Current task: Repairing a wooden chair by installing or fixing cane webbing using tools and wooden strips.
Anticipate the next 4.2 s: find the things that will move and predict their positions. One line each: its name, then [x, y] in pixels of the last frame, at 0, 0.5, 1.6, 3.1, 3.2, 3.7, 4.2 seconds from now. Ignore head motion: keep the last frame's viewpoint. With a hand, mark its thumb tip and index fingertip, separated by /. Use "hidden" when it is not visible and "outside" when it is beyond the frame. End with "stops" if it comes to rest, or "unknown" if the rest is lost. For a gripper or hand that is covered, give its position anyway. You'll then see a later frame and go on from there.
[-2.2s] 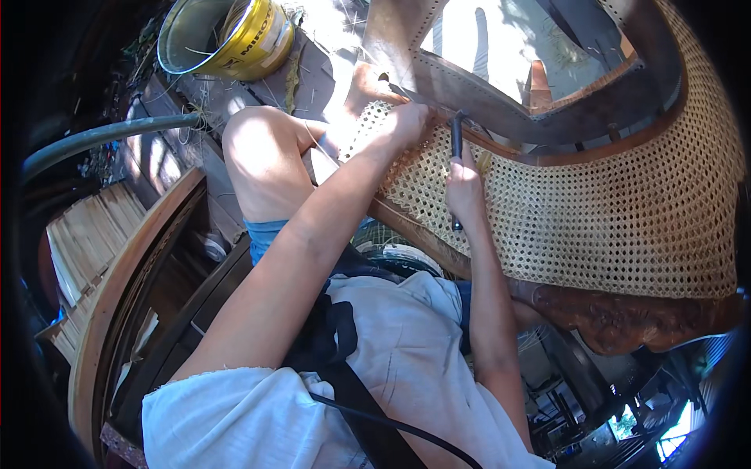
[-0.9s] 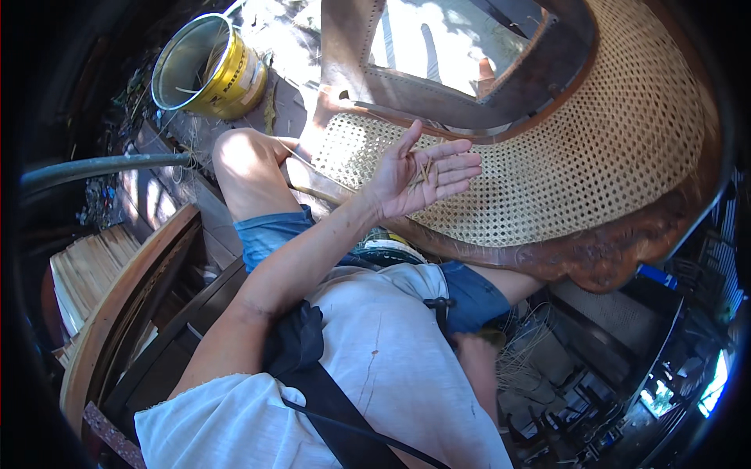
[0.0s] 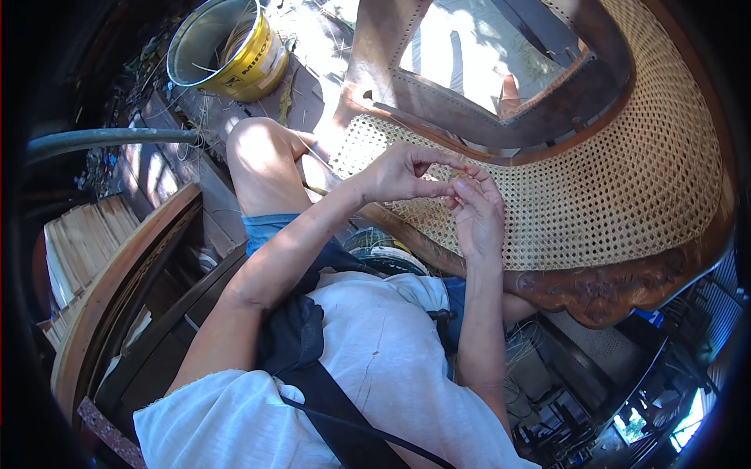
small black-handled hammer: [442, 327] [442, 327] [442, 327] [455, 199] [439, 163] [434, 135] [454, 188]
left hand: [450, 192]/[462, 162] [437, 174]/[443, 158] [405, 131]/[396, 132] [402, 131]/[404, 130] [402, 132]/[405, 130] [404, 133]/[407, 128] [338, 90]/[336, 94]
right hand: [461, 182]/[468, 167] [451, 168]/[452, 154] [417, 132]/[416, 135] [447, 230]/[459, 206] [439, 188]/[444, 166] [430, 155]/[438, 141] [445, 208]/[453, 197]

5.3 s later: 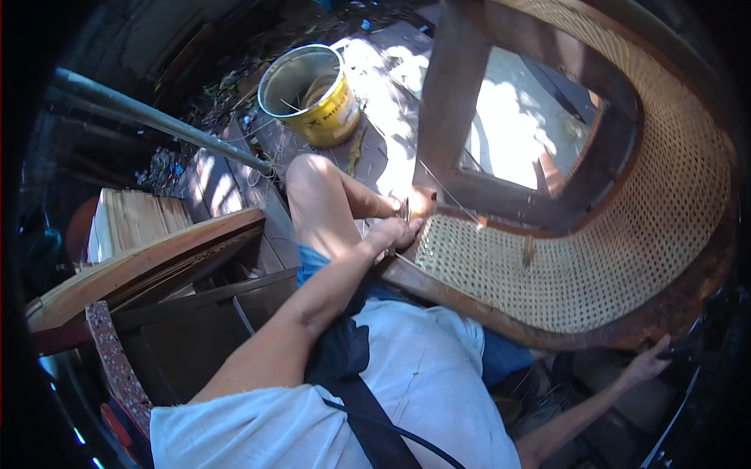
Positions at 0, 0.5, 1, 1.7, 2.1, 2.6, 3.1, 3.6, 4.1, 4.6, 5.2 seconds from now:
small black-handled hammer: hidden hidden [479, 368] [479, 368] [479, 368] [479, 368] [479, 368] [479, 368] [479, 368] [478, 379] [494, 221]
bunch of small wooden pegs: hidden [461, 244] [479, 265] hidden hidden hidden hidden hidden hidden hidden hidden
thin cane binding strip: [452, 197] [452, 197] [452, 197] [452, 197] [452, 197] [452, 197] [469, 216] [468, 217] [467, 225] stops
left hand: [422, 218]/[407, 224] [456, 191]/[500, 232] [473, 206]/[521, 249] [486, 218]/[505, 248] [491, 272]/[503, 251] [475, 258]/[476, 256] [460, 228]/[460, 226] [465, 221]/[466, 221] [461, 226]/[460, 225] [464, 225]/[465, 223] [465, 227]/[466, 223]
right hand: [667, 334]/[671, 339] [491, 381]/[499, 377] [502, 339]/[506, 332] [502, 266]/[502, 264] [501, 262]/[503, 256] [483, 256]/[479, 252] [481, 224]/[479, 226] [478, 224]/[477, 224] [484, 242]/[489, 216] [465, 389]/[476, 388] [498, 237]/[502, 219]

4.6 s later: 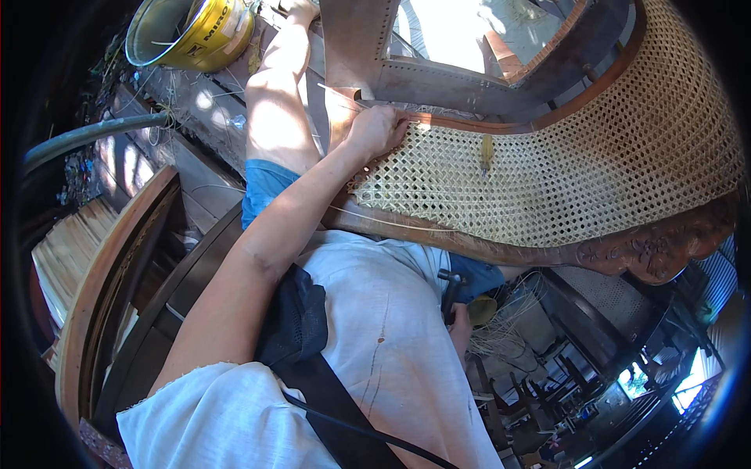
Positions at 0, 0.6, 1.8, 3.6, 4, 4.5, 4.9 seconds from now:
small black-handled hammer: [449, 295] [447, 117] [443, 295] stops
bunch of small wooden pegs: hidden hidden hidden [510, 254] [422, 168] [426, 154] hidden
thin cane binding strip: [413, 122] [415, 120] [385, 103] stops
right hand: [439, 310]/[450, 306] [455, 139]/[458, 115] [486, 335]/[492, 323] [580, 313]/[600, 303] [434, 178]/[439, 161] [460, 163]/[452, 147] [482, 157]/[478, 135]

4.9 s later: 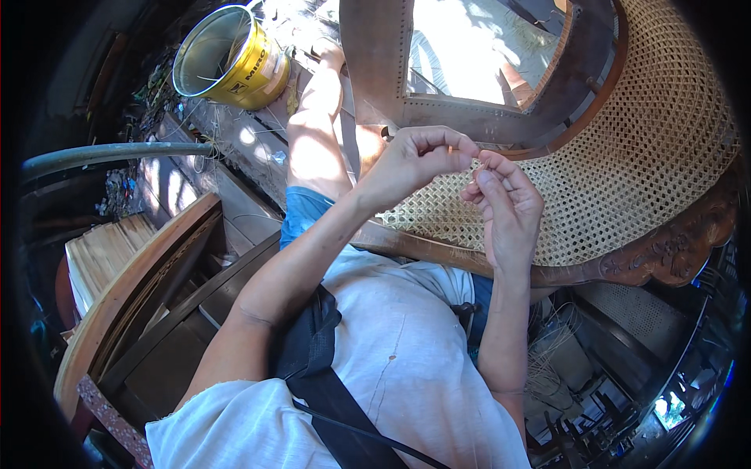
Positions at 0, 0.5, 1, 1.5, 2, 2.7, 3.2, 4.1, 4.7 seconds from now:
small black-handled hammer: [466, 321] [466, 321] [466, 321] [466, 321] [466, 321] [466, 321] [466, 321] [450, 149] [450, 150]
thin cane binding strip: [410, 141] [410, 141] [410, 141] [427, 158] [430, 156] [427, 155] [431, 154] stops
left hand: [463, 158]/[475, 149] [465, 184]/[473, 159] [437, 193]/[435, 187] [419, 156]/[419, 150] [424, 146]/[422, 145] [424, 153]/[418, 156] stops
right hand: [485, 172]/[480, 154] [478, 170]/[485, 144] [449, 188]/[444, 184] [440, 149]/[441, 151] [438, 149]/[439, 152] [437, 156]/[435, 153] [484, 275]/[486, 274] [457, 164]/[460, 144] [455, 160]/[459, 144]

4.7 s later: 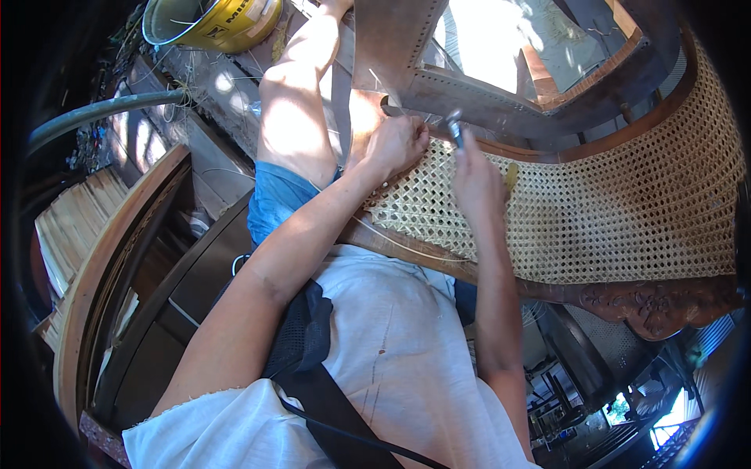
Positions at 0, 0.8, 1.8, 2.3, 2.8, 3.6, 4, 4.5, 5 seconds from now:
small black-handled hammer: [458, 137] [462, 144] [448, 308] stops
thin cane binding strip: [433, 137] [433, 132] [398, 118] [398, 118] [398, 118] [423, 131] [426, 130] [421, 129] [420, 134]
left hand: [426, 132]/[419, 132] [424, 128]/[420, 128] [450, 146]/[494, 171] [453, 216]/[470, 193] [441, 219]/[445, 203] [414, 131]/[412, 130] [421, 125]/[417, 124] [417, 136]/[420, 128] [416, 131]/[413, 127]
right hand: [462, 151]/[469, 132] [466, 164]/[473, 147] [448, 206]/[454, 200] [469, 211]/[473, 198] [459, 211]/[458, 201] [437, 128]/[437, 130] [434, 129]/[435, 128] [433, 132]/[433, 132] [470, 159]/[457, 141]

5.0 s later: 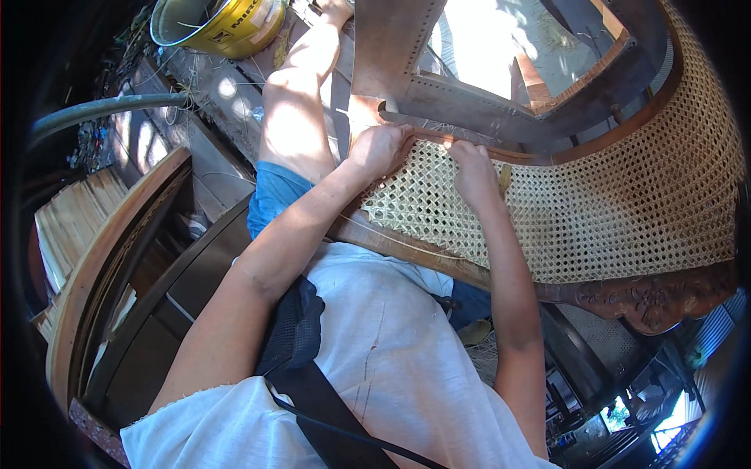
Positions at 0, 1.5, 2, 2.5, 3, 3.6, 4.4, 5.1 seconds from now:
small black-handled hammer: [446, 307] [508, 239] [462, 153] [448, 140] [466, 311] [437, 318] stops
thin cane binding strip: [417, 138] [443, 148] [409, 138] [403, 136] [442, 144] hidden hidden hidden
left hand: [413, 136]/[410, 133] [437, 161]/[444, 154] [399, 142]/[402, 134] [400, 136]/[403, 131] [432, 138]/[433, 136] [421, 142]/[404, 130] [425, 144]/[407, 129] [427, 156]/[429, 145]
right hand: [465, 163]/[453, 147] [495, 257]/[500, 242] [465, 170]/[475, 147] [455, 158]/[460, 133] [463, 322]/[466, 306] [430, 326]/[435, 321] stops

